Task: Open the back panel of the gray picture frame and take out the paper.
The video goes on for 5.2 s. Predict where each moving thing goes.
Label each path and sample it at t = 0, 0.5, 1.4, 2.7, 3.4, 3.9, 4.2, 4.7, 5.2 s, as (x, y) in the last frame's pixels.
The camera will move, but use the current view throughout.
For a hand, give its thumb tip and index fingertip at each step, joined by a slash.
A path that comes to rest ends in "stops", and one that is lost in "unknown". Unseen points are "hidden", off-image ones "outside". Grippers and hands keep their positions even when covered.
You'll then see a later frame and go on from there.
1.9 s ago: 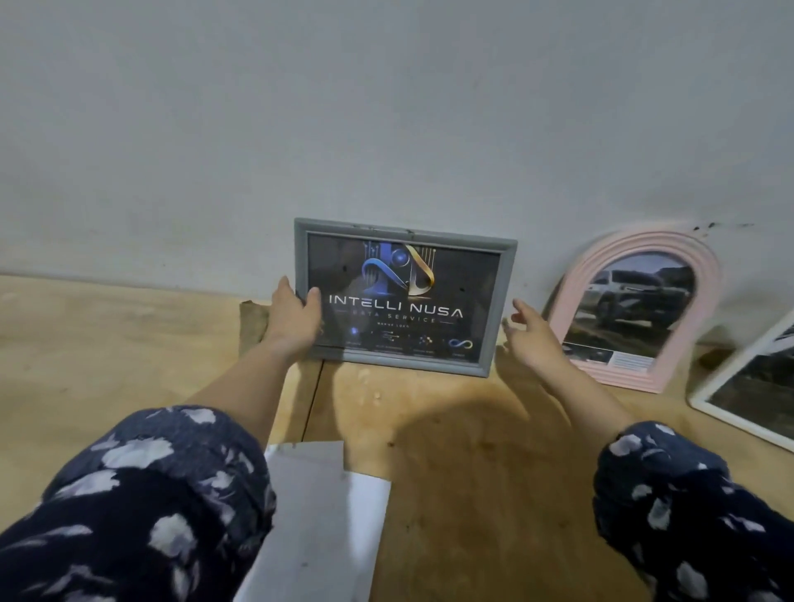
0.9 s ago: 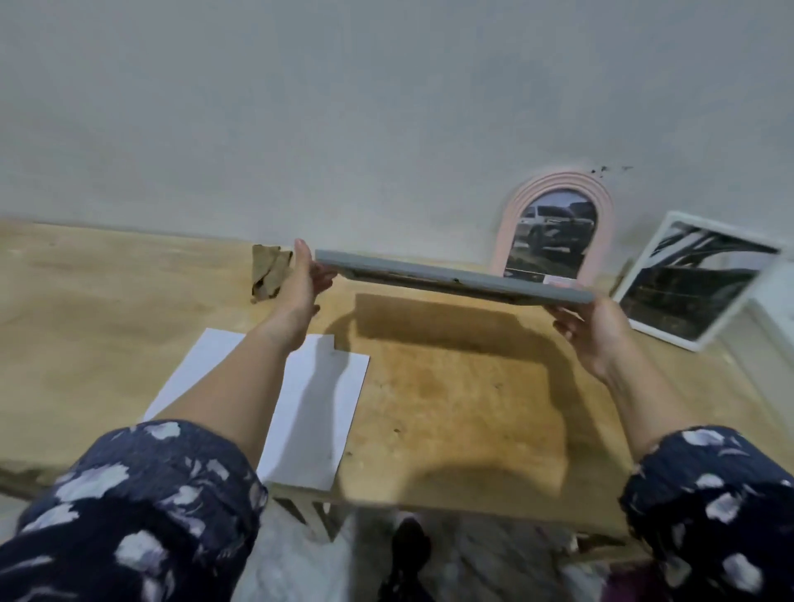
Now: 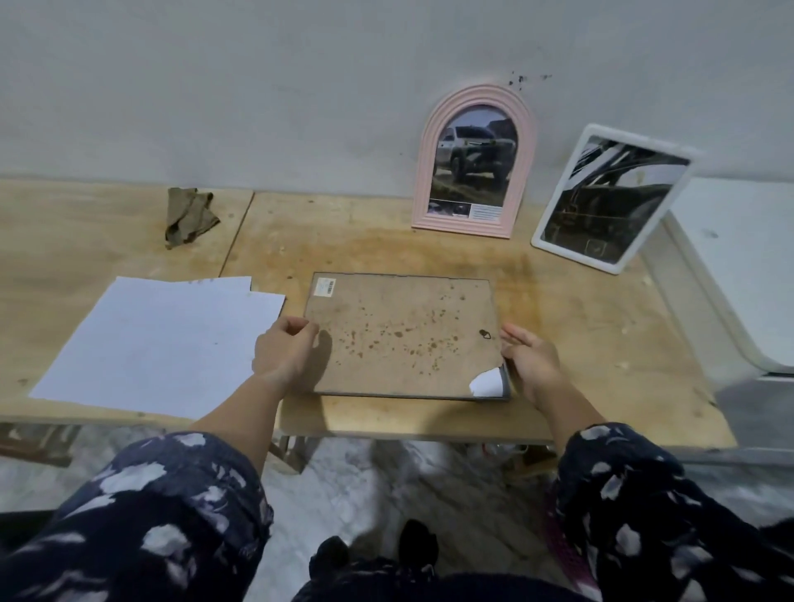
left hand: (314, 321)/(310, 326) (461, 355)/(444, 314) (493, 361)/(486, 326) (480, 330)/(451, 273) (475, 316)/(454, 266) (466, 311)/(449, 274) (415, 272)/(411, 274) (434, 313)/(410, 271) (426, 315)/(412, 267)
right hand: (502, 349)/(504, 329) (503, 363)/(501, 338) (511, 353)/(497, 333) (513, 328)/(492, 297) (507, 320)/(489, 298) (495, 319)/(488, 301) (492, 325)/(491, 301) (491, 329)/(490, 303) (486, 306)/(484, 260)

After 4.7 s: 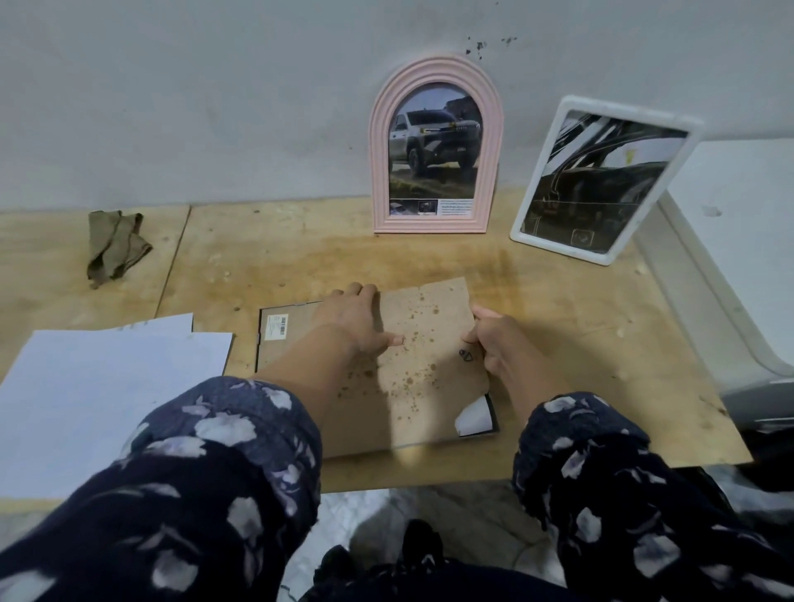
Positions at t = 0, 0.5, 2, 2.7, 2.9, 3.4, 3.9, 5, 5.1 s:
brown spotted back panel: (375, 367) (372, 368) (363, 374) (358, 379) (357, 376) (349, 372) (350, 372) (584, 403) (613, 408)
left hand: (403, 337)/(373, 288) (394, 341)/(374, 283) (352, 351)/(312, 298) (347, 361)/(303, 301) (346, 364)/(298, 301) (339, 351)/(292, 291) (335, 348)/(281, 280) (465, 367)/(429, 307) (491, 368)/(446, 309)
right hand: (470, 347)/(467, 313) (461, 324)/(455, 269) (419, 302)/(412, 300) (353, 303)/(352, 306) (354, 305)/(346, 303) (364, 286)/(364, 281) (465, 314)/(453, 302) (748, 474)/(729, 447) (764, 490)/(753, 464)

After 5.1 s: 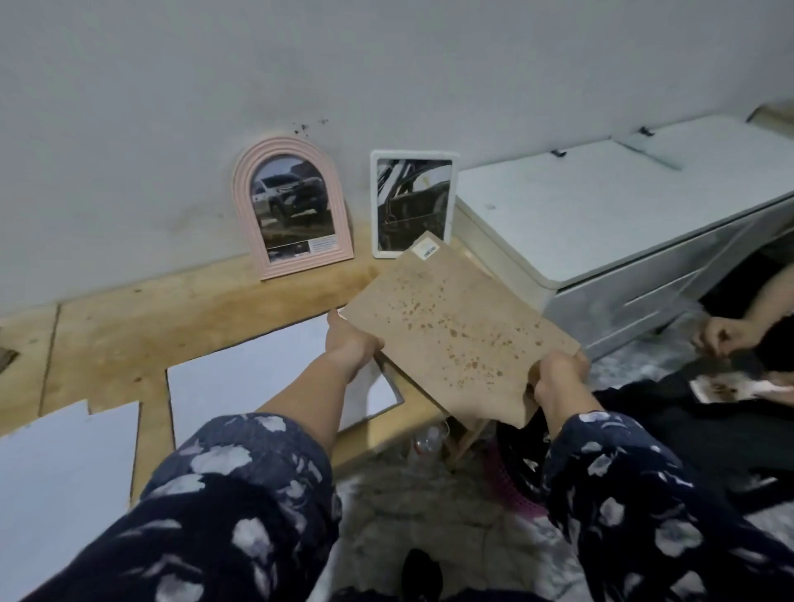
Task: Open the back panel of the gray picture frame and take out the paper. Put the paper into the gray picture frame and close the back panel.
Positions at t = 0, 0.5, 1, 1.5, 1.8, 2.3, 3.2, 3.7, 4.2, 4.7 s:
gray picture frame: (280, 391) (280, 391) (280, 391) (290, 389) (290, 389) (296, 377) stops
paper with dark logo print and white back: (270, 385) (270, 385) (270, 385) (291, 388) (290, 388) (283, 382) (139, 383) outside outside outside
left hand: (381, 341)/(337, 312) (402, 337)/(393, 324) (402, 332)/(396, 318) (266, 387)/(250, 368) (230, 423)/(202, 421) (233, 423)/(199, 418) outside outside outside outside
right hand: (563, 354)/(557, 344) (528, 357)/(548, 360) (512, 347)/(540, 327) (379, 366)/(378, 353) (361, 376)/(381, 358) (352, 370)/(340, 355) (219, 361)/(200, 346) outside outside outside

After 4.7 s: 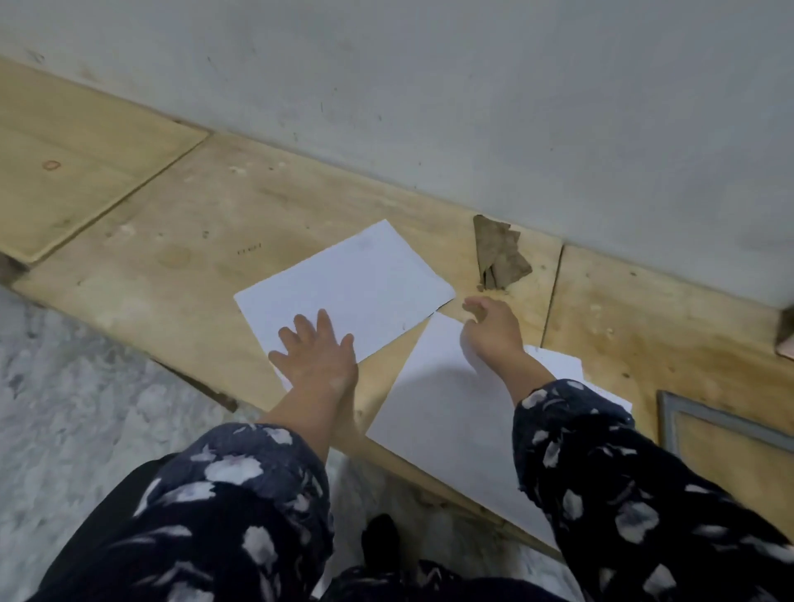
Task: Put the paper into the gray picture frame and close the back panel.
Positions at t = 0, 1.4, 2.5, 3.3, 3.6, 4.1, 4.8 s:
gray picture frame: (738, 472) (738, 472) (738, 472) outside outside stops
paper with dark logo print and white back: (345, 298) outside stops
white paper with blue logo print: (465, 416) (578, 367) (737, 494) (709, 478) (686, 459) (608, 416) (608, 416)
left hand: (343, 332)/(320, 315) (513, 300)/(498, 303) (758, 518)/(716, 458) outside/(751, 478) outside outside outside
right hand: (470, 323)/(462, 301) (693, 388)/(684, 386) outside outside outside outside outside

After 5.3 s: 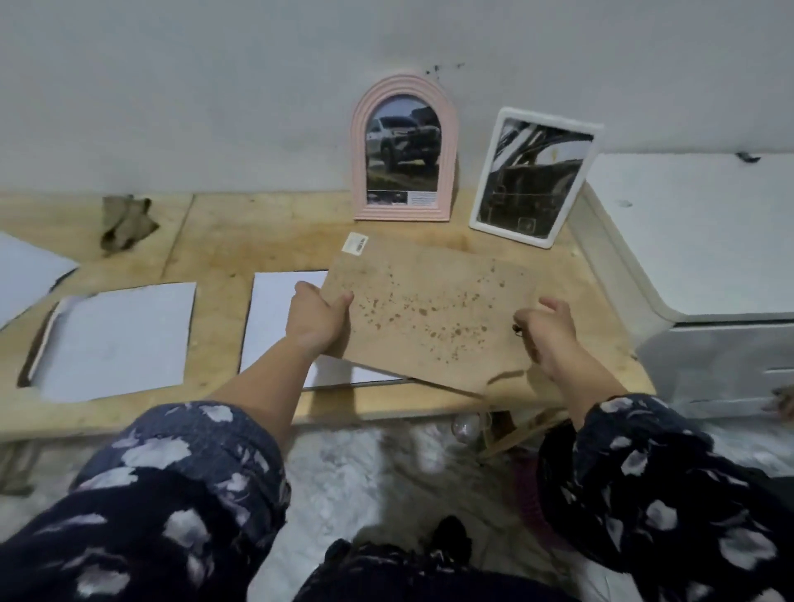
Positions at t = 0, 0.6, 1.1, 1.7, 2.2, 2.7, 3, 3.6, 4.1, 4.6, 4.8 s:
brown spotted back panel: (432, 313) (357, 321) (354, 323) (351, 325) (349, 325) (349, 325) (348, 324) (348, 325) (346, 326) (341, 330) (337, 330)
left hand: (346, 290)/(318, 294) (270, 346)/(239, 338) (297, 365)/(249, 341) (303, 378)/(252, 343) (298, 382)/(250, 339) (291, 380)/(257, 327) (342, 376)/(321, 313) (341, 375)/(325, 313) (341, 378)/(328, 313) (392, 340)/(400, 302) (413, 344)/(415, 302)
right hand: (521, 315)/(539, 299) (425, 300)/(438, 272) (417, 297)/(429, 273) (363, 372)/(384, 308) (358, 377)/(379, 308) (355, 378)/(376, 308) (352, 378)/(376, 308) (352, 378)/(365, 307) (419, 347)/(416, 314) (445, 364)/(436, 345) (447, 363)/(434, 336)

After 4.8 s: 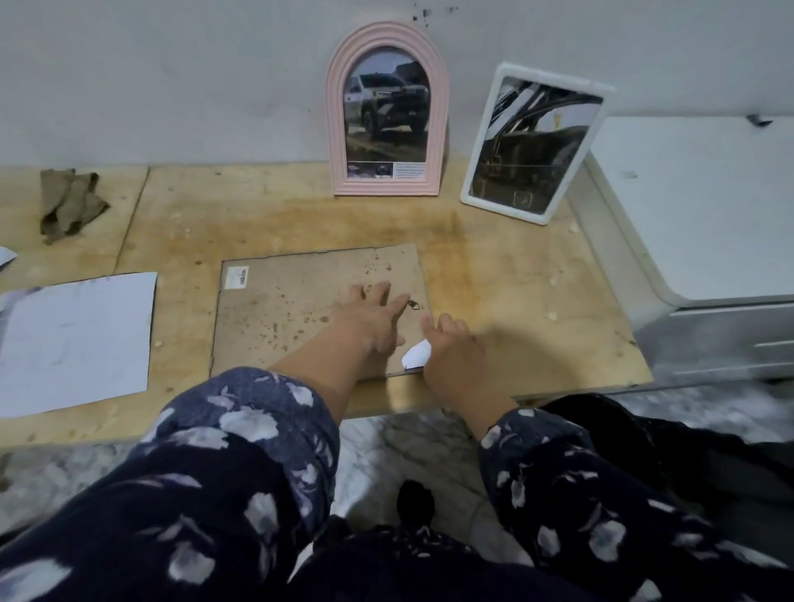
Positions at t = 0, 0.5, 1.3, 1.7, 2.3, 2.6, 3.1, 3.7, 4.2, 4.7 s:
gray picture frame: (323, 317) (325, 318) (328, 317) (329, 318) (327, 317) (323, 317) (310, 305) (249, 239) (290, 278) (311, 271)
brown spotted back panel: (323, 315) (325, 316) (328, 316) (330, 319) (329, 318) (325, 317) (312, 295) hidden hidden hidden
white paper with blue logo print: hidden hidden hidden hidden hidden hidden hidden (250, 240) (291, 278) (312, 272)
left hand: (403, 335)/(405, 289) (398, 330)/(402, 282) (388, 332)/(388, 259) (299, 302)/(264, 263) (287, 315)/(247, 269) (240, 309)/(208, 301) (140, 259)/(210, 294) (97, 241)/(126, 245) (170, 271)/(186, 279) (206, 248)/(201, 263)
right hand: (441, 356)/(426, 326) (435, 305)/(421, 291) (425, 275)/(410, 265) (354, 284)/(328, 260) (332, 288)/(329, 259) (414, 288)/(436, 279) (460, 258)/(432, 295) (437, 201)/(393, 213) (408, 227)/(388, 259) (412, 227)/(413, 243)

